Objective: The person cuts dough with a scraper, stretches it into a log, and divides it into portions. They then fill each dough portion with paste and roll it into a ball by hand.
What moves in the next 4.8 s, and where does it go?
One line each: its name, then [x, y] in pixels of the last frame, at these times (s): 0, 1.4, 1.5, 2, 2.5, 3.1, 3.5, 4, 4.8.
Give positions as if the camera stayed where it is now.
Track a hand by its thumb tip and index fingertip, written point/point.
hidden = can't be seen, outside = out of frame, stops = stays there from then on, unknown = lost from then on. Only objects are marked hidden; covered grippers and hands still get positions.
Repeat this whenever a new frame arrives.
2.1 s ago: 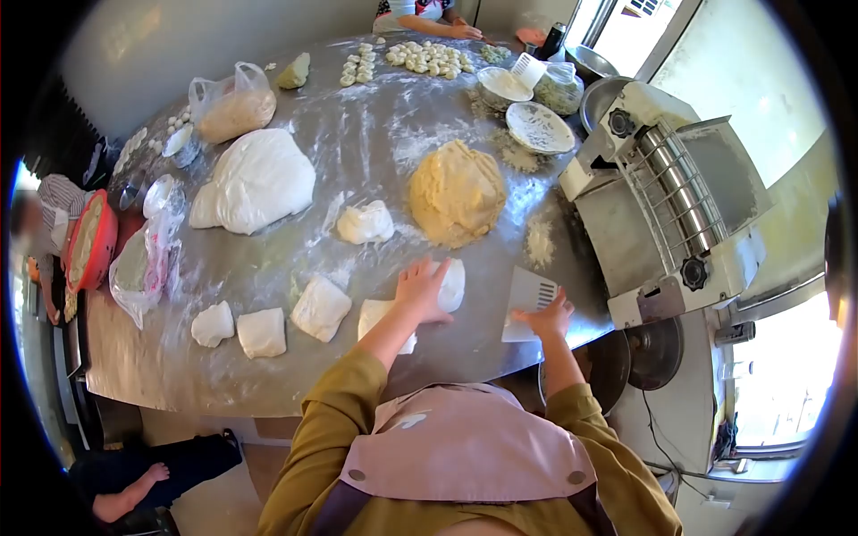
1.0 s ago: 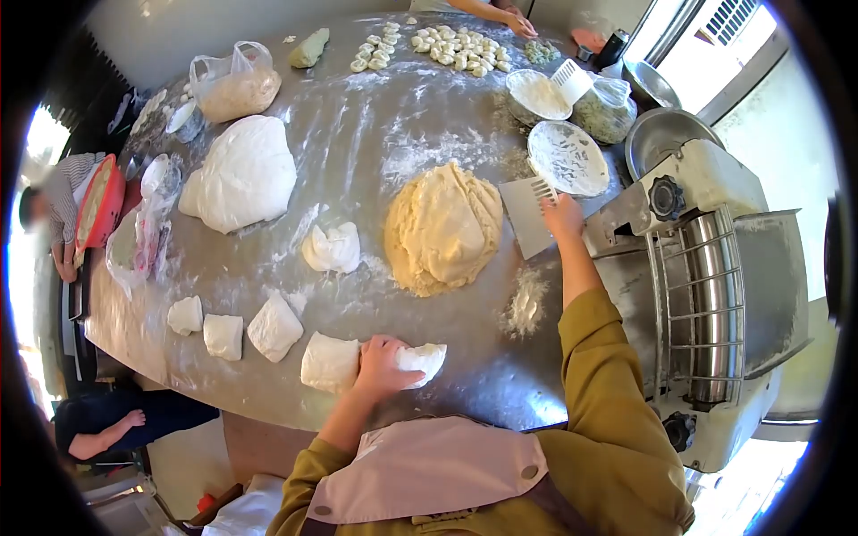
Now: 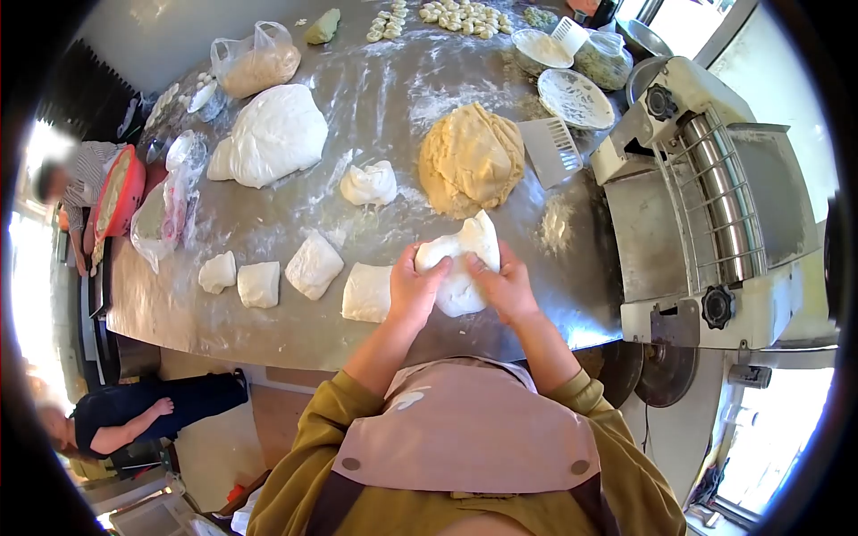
white dough portion: [460, 264] [409, 253] [405, 258] [402, 271] [417, 258] [416, 273] [409, 262] [387, 235] [422, 258]
lump of yellow paste: hidden [471, 222] [475, 224] [461, 220] [448, 222] [420, 255] [397, 255] [370, 227] hidden
left hand: [452, 259]/[437, 242] [357, 228]/[405, 209] [351, 235]/[400, 215] [341, 250]/[391, 229] [364, 239]/[400, 217] [404, 258]/[423, 223] [375, 263]/[396, 214] [306, 243]/[383, 192] [418, 266]/[420, 229]
right hand: [468, 257]/[471, 244] [463, 232]/[473, 219] [467, 231]/[482, 216] [449, 233]/[452, 220] [465, 217]/[455, 208] [414, 252]/[412, 227] [490, 147]/[480, 143] [441, 251]/[433, 167] [422, 257]/[434, 216]

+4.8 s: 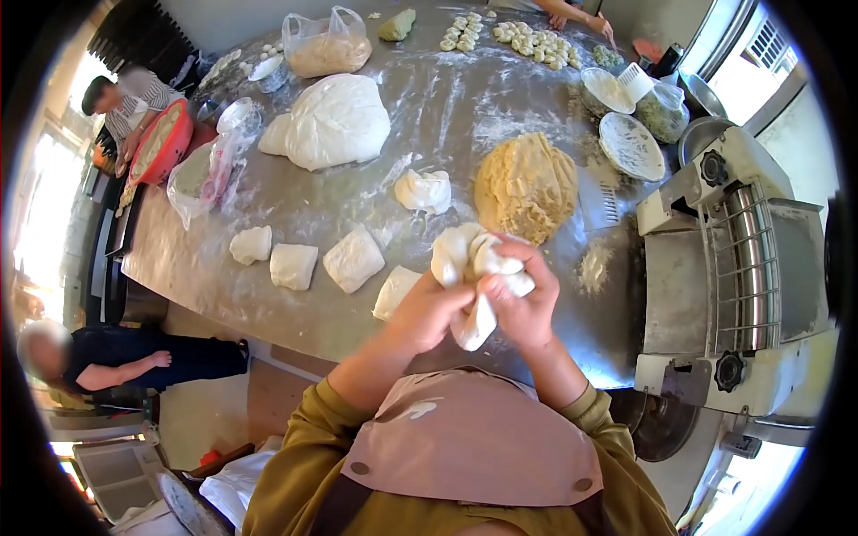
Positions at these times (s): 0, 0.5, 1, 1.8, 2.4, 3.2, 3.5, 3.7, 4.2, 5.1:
white dough portion: [476, 276] [480, 306] [480, 316] [360, 214] [341, 199] stops
white dough portion: [424, 190] [424, 190] [424, 190] [424, 190] [417, 192] [425, 245] [482, 282] [494, 297] [457, 285] [438, 274]
left hand: [476, 284]/[481, 249] [481, 284]/[469, 280] [492, 361]/[493, 276] [330, 190]/[341, 177] [305, 195]/[315, 199] [411, 237]/[422, 220] [456, 278]/[480, 259] [482, 293]/[482, 267] [404, 266]/[467, 253] [376, 252]/[444, 228]
right hand: [486, 277]/[502, 240] [511, 275]/[495, 277] [519, 261]/[481, 244] [341, 192]/[358, 181] [400, 168]/[431, 151] [454, 247]/[468, 221] [479, 294]/[494, 259] [510, 298]/[518, 274] [492, 286]/[485, 268] [518, 251]/[528, 243]

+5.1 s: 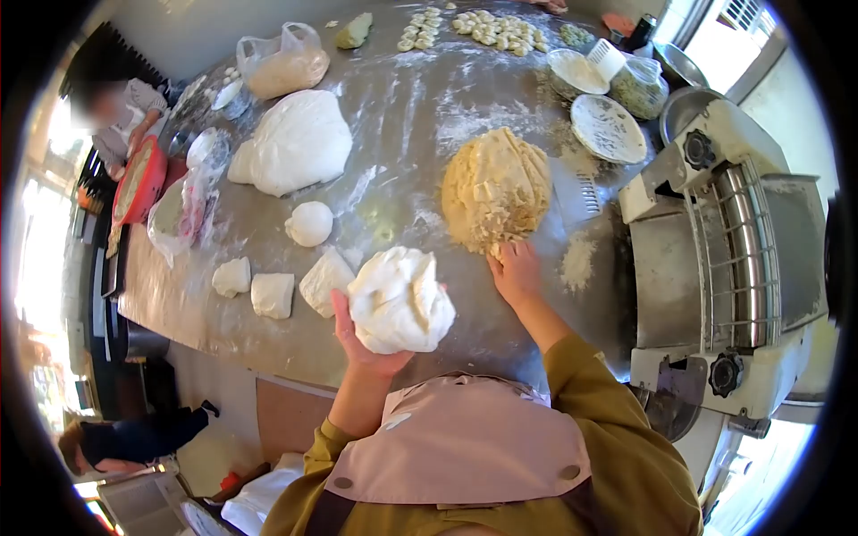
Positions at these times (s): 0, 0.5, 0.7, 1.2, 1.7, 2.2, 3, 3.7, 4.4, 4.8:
white dough portion: [399, 301] [339, 383] [361, 432] [393, 409] [390, 302] [418, 297] [405, 305] [439, 318] [446, 331] [462, 326]
lump of yellow paste: [497, 249] [505, 258] [495, 249] [488, 259] [481, 272] [415, 300] [394, 306] hidden hidden hidden
left hand: [330, 291]/[397, 256] [253, 370]/[394, 301] [268, 369]/[455, 294] [244, 325]/[419, 252] [325, 283]/[381, 257] [384, 287]/[425, 269] [334, 291]/[405, 260] [433, 317]/[422, 276] [452, 316]/[429, 317] [487, 350]/[477, 294]
right hand: [492, 257]/[502, 248] [493, 260]/[516, 240] [483, 256]/[504, 237] [470, 266]/[491, 241] [478, 268]/[484, 269] [413, 313]/[419, 296] [447, 353]/[470, 252] [417, 370]/[433, 307] [474, 282]/[450, 284] [498, 277]/[461, 258]

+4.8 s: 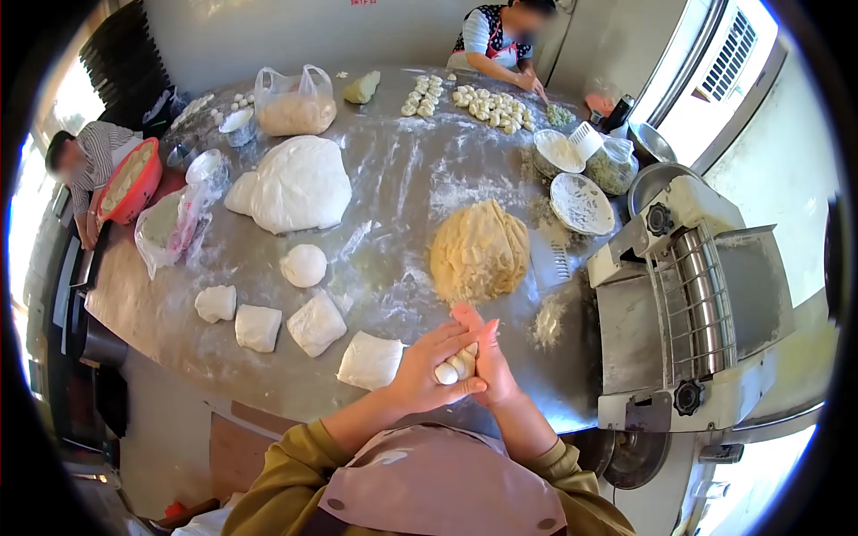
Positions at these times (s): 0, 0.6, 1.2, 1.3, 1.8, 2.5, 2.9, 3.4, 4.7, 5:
white dough portion: [457, 364] [422, 325] [380, 251] [363, 237] [359, 247] stops
white dough portion: [370, 362] [370, 362] [370, 362] [370, 362] [361, 364] [401, 384] [407, 351] [458, 369] [459, 381] [459, 381]
left hand: [483, 382]/[477, 334] [405, 320]/[396, 285] [309, 253]/[307, 227] [282, 261]/[286, 243] [325, 358]/[316, 337] [383, 395]/[382, 352] [364, 329]/[409, 319] [454, 366]/[457, 350] [429, 316]/[420, 299] [434, 316]/[438, 306]
right hand: [495, 320]/[457, 307] [447, 304]/[425, 299] [385, 235]/[387, 225] [353, 239]/[374, 214] [346, 351]/[357, 324] [398, 373]/[408, 357] [430, 370]/[440, 341] [471, 351]/[466, 346] [491, 307]/[509, 286] [456, 291]/[429, 296]

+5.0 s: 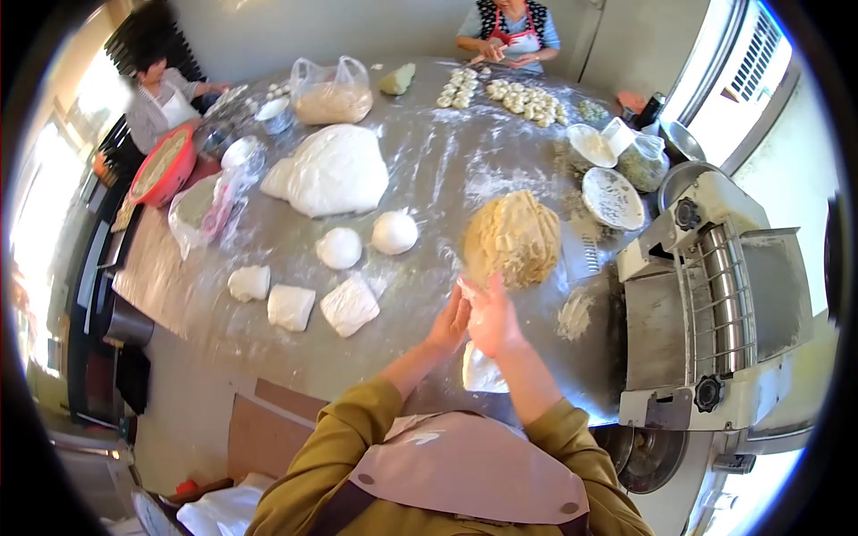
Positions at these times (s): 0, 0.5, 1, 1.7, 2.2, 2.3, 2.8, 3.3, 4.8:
white dough portion: [483, 370] [496, 370] [485, 359] [429, 334] [420, 339] [415, 345] [413, 343] [441, 323] [392, 344]
lump of yellow paste: hidden hidden hidden hidden [503, 286] [503, 290] [484, 294] [427, 325] [381, 345]
left hand: [466, 300]/[470, 292] [478, 381]/[475, 352] [470, 362]/[470, 339] [378, 306]/[426, 296] [369, 308]/[420, 298] [362, 316]/[414, 306] [355, 317]/[409, 304] [394, 310]/[443, 304] [351, 336]/[376, 324]
right hand: [489, 274]/[462, 279] [497, 380]/[513, 354] [500, 346]/[508, 331] [495, 265]/[500, 251] [504, 293]/[511, 282] [513, 289]/[525, 278] [474, 300]/[483, 288] [427, 335]/[432, 318] [439, 368]/[438, 356]

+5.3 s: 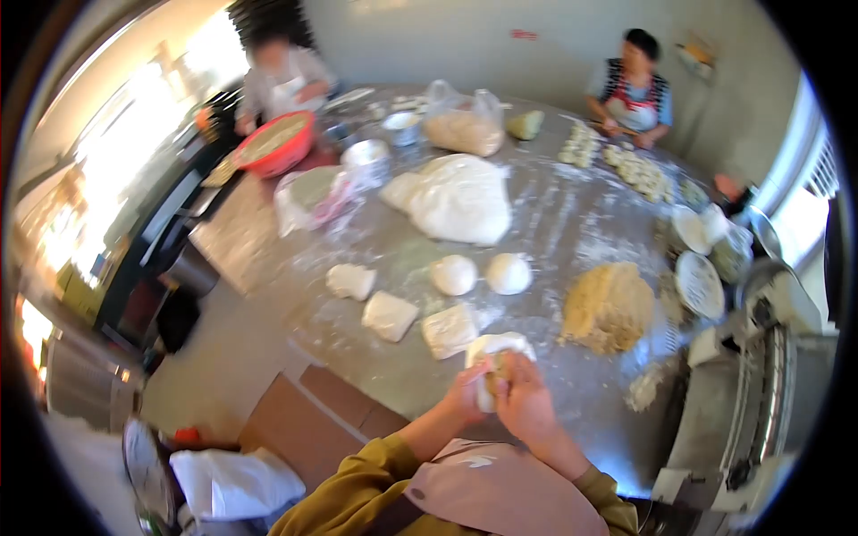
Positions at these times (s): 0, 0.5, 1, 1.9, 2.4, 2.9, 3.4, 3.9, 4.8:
white dough portion: [496, 364] [516, 383] [552, 376] [568, 378] [565, 391] [571, 391] [552, 395] [546, 382] [424, 296]
lump of yellow paste: [496, 375] [516, 388] [550, 375] hidden hidden hidden hidden hidden hidden
left hand: [486, 359]/[504, 355] [497, 367]/[523, 359] [520, 354]/[553, 352] [575, 368]/[561, 362] [587, 392]/[588, 357] [595, 408]/[587, 349] [575, 364]/[559, 372] [554, 364]/[549, 349] [422, 280]/[422, 279]
right hand: [500, 379]/[507, 356] [533, 391]/[534, 375] [538, 431]/[583, 342] [597, 377]/[588, 348] [608, 356]/[583, 343] [616, 352]/[583, 330] [629, 355]/[595, 335] [571, 361]/[560, 354] [436, 285]/[438, 274]

